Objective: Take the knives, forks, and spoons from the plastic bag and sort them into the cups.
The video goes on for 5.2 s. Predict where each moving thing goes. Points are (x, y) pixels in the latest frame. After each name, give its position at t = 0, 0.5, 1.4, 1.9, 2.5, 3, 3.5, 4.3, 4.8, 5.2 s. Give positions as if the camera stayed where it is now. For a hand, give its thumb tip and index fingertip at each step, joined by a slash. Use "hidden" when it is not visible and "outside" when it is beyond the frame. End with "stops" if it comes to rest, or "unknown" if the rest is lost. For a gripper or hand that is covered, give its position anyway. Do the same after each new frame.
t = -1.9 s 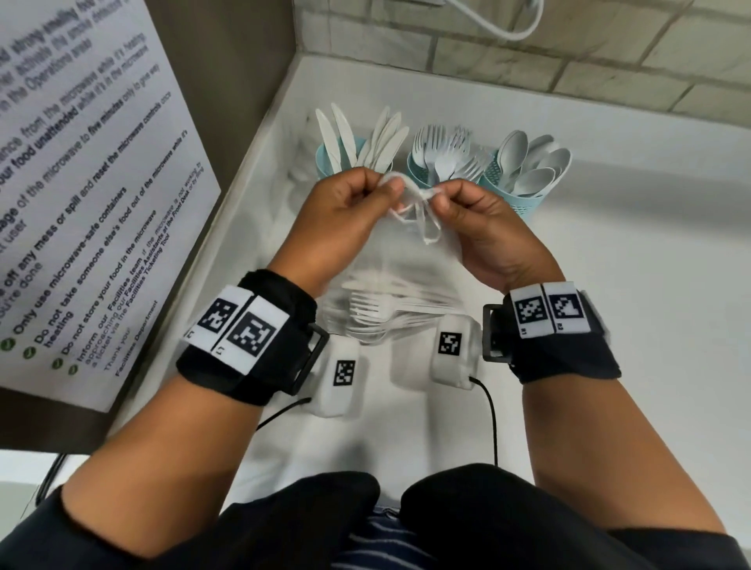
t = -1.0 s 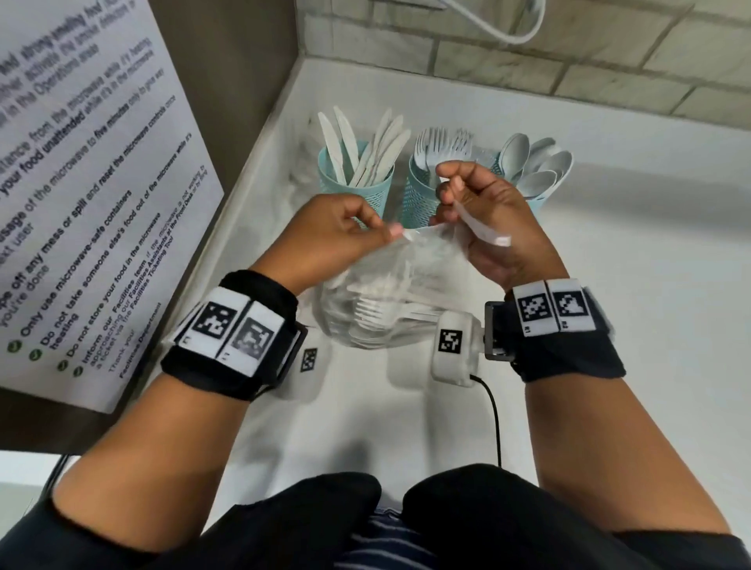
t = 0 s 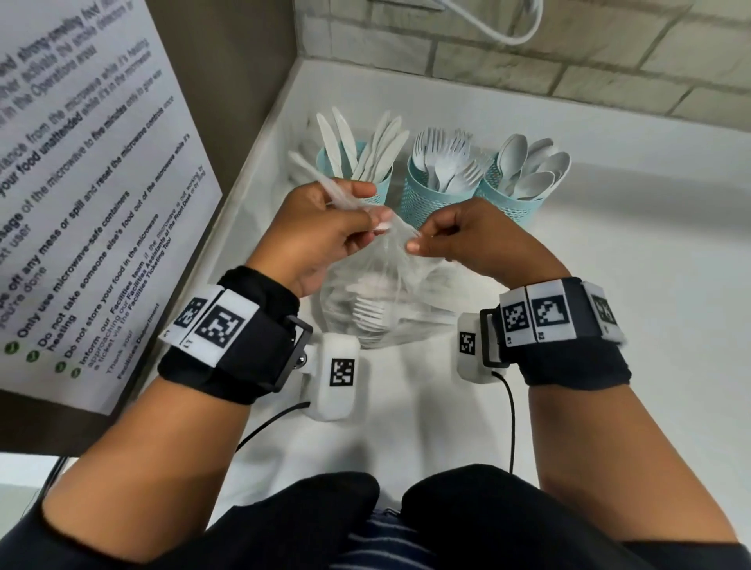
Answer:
clear plastic bag of cutlery: (388, 289) (388, 293) (390, 293) (386, 296) (389, 290) (390, 287) (382, 286) (370, 291) (367, 294) (374, 302)
left hand: (383, 217)/(377, 192) (366, 173)/(362, 192) (352, 253)/(356, 243) (362, 272)/(372, 261) (323, 241)/(326, 225) (349, 269)/(364, 251) (351, 294)/(351, 224) (338, 297)/(351, 231) (340, 297)/(354, 237) (347, 301)/(356, 238)
right hand: (402, 246)/(412, 249) (414, 240)/(440, 235) (438, 217)/(434, 231) (442, 225)/(432, 243) (432, 255)/(433, 260) (443, 232)/(440, 239) (410, 249)/(402, 243) (374, 312)/(377, 277) (382, 299)/(384, 289) (379, 295)/(394, 283)

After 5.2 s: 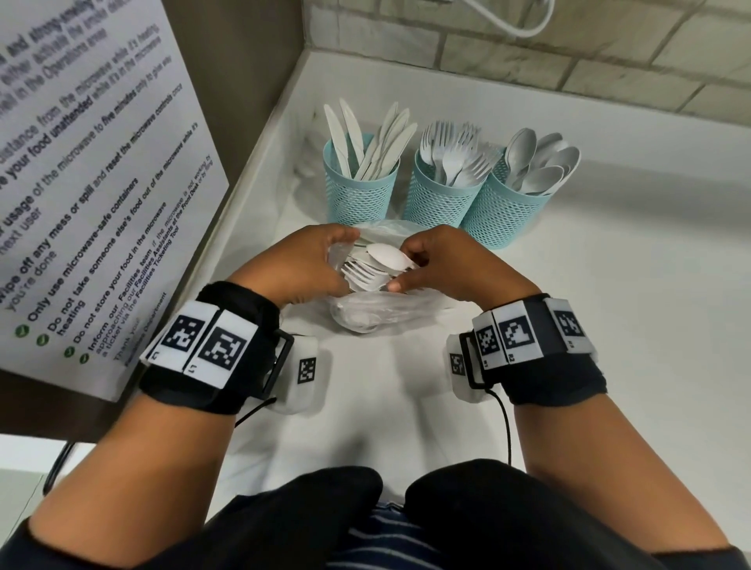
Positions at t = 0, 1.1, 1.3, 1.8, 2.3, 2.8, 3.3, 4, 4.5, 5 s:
white plastic knife: hidden (411, 214) (410, 217) (400, 223) (416, 131) (395, 131) hidden hidden hidden hidden
white plastic spoon: (393, 259) (423, 219) (423, 229) (415, 229) (393, 218) (371, 219) (382, 217) (582, 104) (541, 165) hidden
pair of white plastic forks: (368, 275) (399, 210) (394, 219) (384, 219) (365, 213) (347, 213) (357, 213) (381, 220) (394, 223) (395, 217)
left hand: (353, 293)/(362, 231) (419, 234)/(428, 245) (413, 248)/(429, 244) (407, 250)/(418, 242) (386, 238)/(394, 237) (370, 235)/(376, 232) (378, 233)/(387, 230) (396, 231)/(412, 238) (387, 217)/(418, 240) (393, 217)/(418, 227)
right hand: (385, 288)/(400, 277) (398, 194)/(385, 200) (410, 188)/(379, 202) (408, 191)/(409, 187) (425, 129)/(428, 127) (415, 94)/(407, 102) (397, 124)/(412, 144) (671, 50)/(644, 64) (565, 145)/(560, 146) (440, 161)/(441, 156)

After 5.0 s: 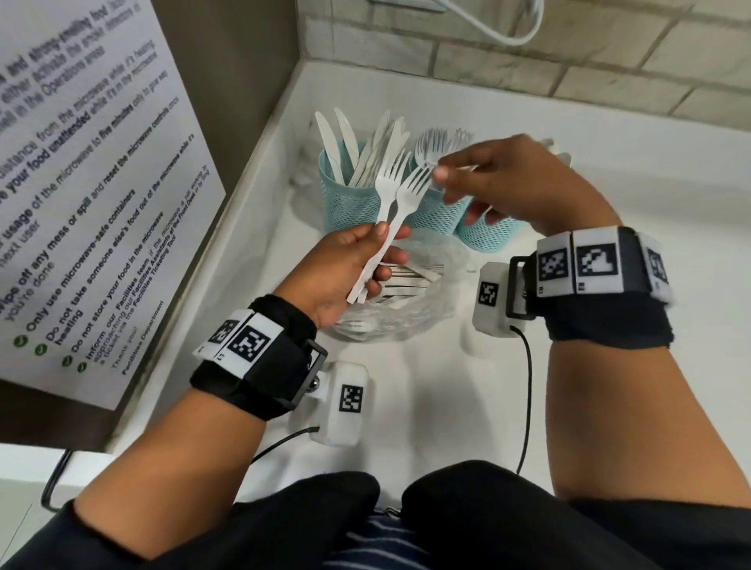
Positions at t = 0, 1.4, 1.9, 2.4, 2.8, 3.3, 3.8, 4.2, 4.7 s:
clear plastic bag of cutlery: (404, 289) (386, 285) (368, 291) (372, 290) (371, 290) (404, 285) stops
pair of white plastic forks: (390, 223) (459, 157) (463, 160) hidden hidden hidden hidden hidden hidden
pair of white plastic spoons: hidden hidden hidden hidden hidden (398, 220) (394, 211) (395, 205) (415, 204)
white plastic knife: hidden hidden hidden hidden hidden (404, 173) (395, 241) (386, 247) (400, 213)
left hand: (387, 223)/(413, 232) (345, 288)/(346, 248) (340, 290)/(347, 239) (337, 292)/(347, 236) (336, 288)/(345, 234) (377, 241)/(363, 206) (397, 225)/(414, 241) (385, 221)/(404, 229) (386, 228)/(389, 217)
right hand: (432, 168)/(434, 163) (439, 168)/(448, 137) (384, 288)/(372, 279) (378, 292)/(373, 277) (370, 284)/(376, 272) (392, 223)/(383, 217) (385, 205)/(384, 202) (406, 189)/(395, 199) (432, 149)/(414, 197)

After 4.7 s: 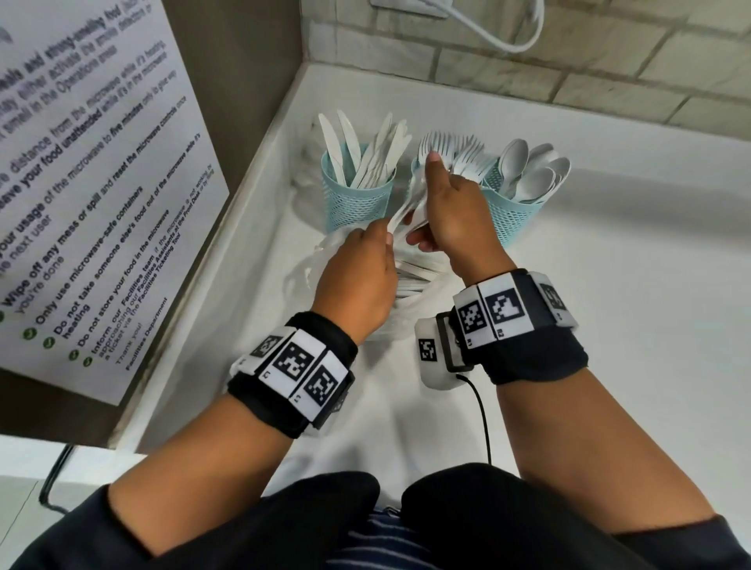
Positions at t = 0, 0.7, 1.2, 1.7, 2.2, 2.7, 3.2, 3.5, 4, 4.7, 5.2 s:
clear plastic bag of cutlery: (408, 288) (408, 288) (408, 288) (408, 288) (408, 288) (387, 282) (372, 282) stops
pair of white plastic spoons: (417, 206) (438, 200) (561, 148) (553, 159) (545, 171) (535, 186) stops
white plastic knife: (401, 215) (406, 198) (405, 199) (416, 193) (489, 114) (452, 183) (462, 188) stops
left hand: (387, 230)/(391, 219) (383, 221)/(395, 242) (383, 222)/(407, 235) (392, 219)/(414, 229) (368, 235)/(367, 224) (325, 261)/(342, 233) (329, 260)/(343, 213) (330, 260)/(344, 213) (326, 262)/(342, 215) stops
right hand: (434, 152)/(416, 199) (466, 167)/(461, 162) (620, 121)/(620, 91) (485, 119)/(487, 106) (570, 53)/(563, 42) (455, 138)/(446, 126) (378, 283)/(378, 255) (381, 286)/(381, 262) (381, 276)/(367, 271) (363, 283)/(362, 268) (355, 287)/(366, 275)

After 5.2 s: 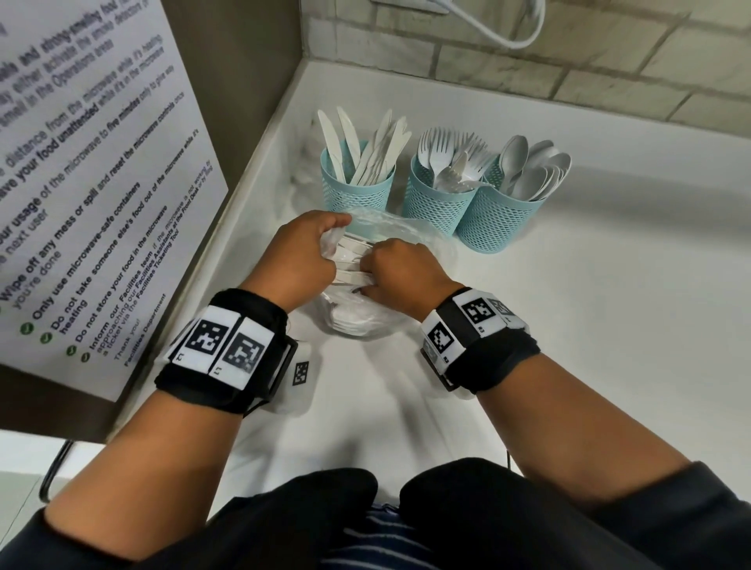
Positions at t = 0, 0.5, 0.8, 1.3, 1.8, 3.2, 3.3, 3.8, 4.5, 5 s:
clear plastic bag of cutlery: (367, 280) (371, 284) (369, 284) (366, 281) (363, 280) (382, 281) stops
bunch of white plastic knives: hidden hidden hidden hidden hidden (399, 251) (398, 252) (397, 252) (398, 223) (409, 183)
white plastic fork: hidden hidden hidden hidden hidden (387, 223) (384, 224) (378, 219) (377, 212) (352, 196)
white plastic spoon: hidden hidden hidden hidden hidden (378, 207) (374, 206) (365, 196) (367, 192) (340, 173)
left hand: (320, 260)/(347, 211) (320, 260)/(346, 212) (319, 258)/(344, 212) (316, 255)/(345, 210) (317, 253)/(345, 207) (393, 231)/(413, 253) (397, 237)/(411, 250) (383, 226)/(408, 244) (385, 229)/(401, 236) (363, 215)/(380, 222)
right hand: (355, 284)/(365, 272) (370, 282)/(376, 268) (364, 280)/(367, 261) (359, 267)/(363, 245) (357, 269)/(361, 249) (372, 191)/(357, 197) (372, 186)/(356, 189) (369, 190)/(354, 194) (406, 153)/(389, 170) (436, 124)/(450, 128)

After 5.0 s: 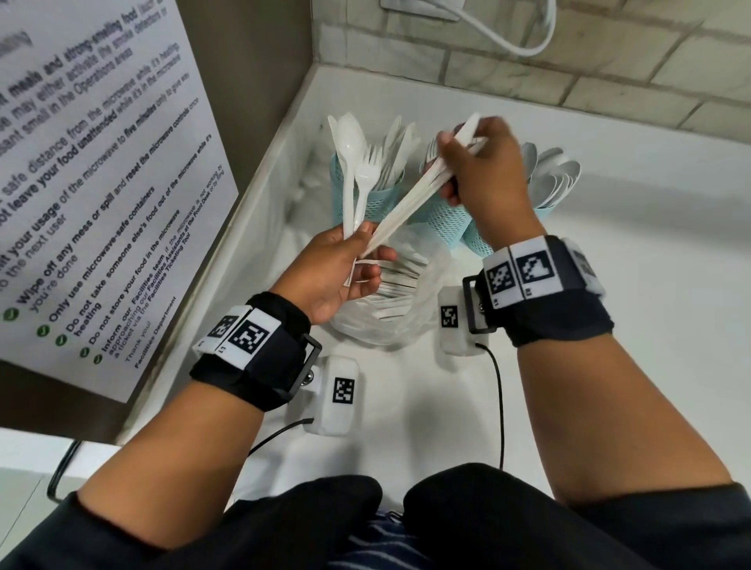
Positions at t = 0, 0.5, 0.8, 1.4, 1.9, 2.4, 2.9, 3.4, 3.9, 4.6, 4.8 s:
white plastic knife: (471, 191) (471, 191) (471, 191) (471, 191) (471, 191) (471, 191) (471, 191) (479, 184) (474, 95) (406, 155) hidden
bunch of white plastic knives: (420, 192) (410, 125) (387, 155) (398, 159) stops
white plastic fork: (361, 202) (353, 200) (351, 199) (358, 194) (461, 131) (505, 136) (475, 169) (479, 170) (479, 170) hidden hidden
white plastic spoon: (350, 179) (341, 172) (345, 174) (346, 171) (370, 180) (373, 182) (362, 180) (362, 180) (341, 173) (344, 172) (368, 165)
left hand: (371, 221)/(388, 227) (339, 197)/(378, 224) (333, 201)/(377, 221) (338, 195)/(384, 214) (358, 201)/(397, 225) (359, 202)/(397, 228) (351, 202)/(390, 226) (351, 201)/(388, 226) (332, 196)/(373, 219) (333, 194)/(375, 219) (355, 195)/(392, 214)
right hand: (446, 131)/(460, 136) (423, 79)/(429, 83) (386, 148)/(395, 159) (388, 119)/(408, 107) (487, 93)/(515, 70) (533, 107)/(548, 91) (487, 131)/(478, 152) (498, 130)/(494, 145) (548, 15)/(529, 47) (438, 105)/(431, 110) (424, 86)/(431, 93)

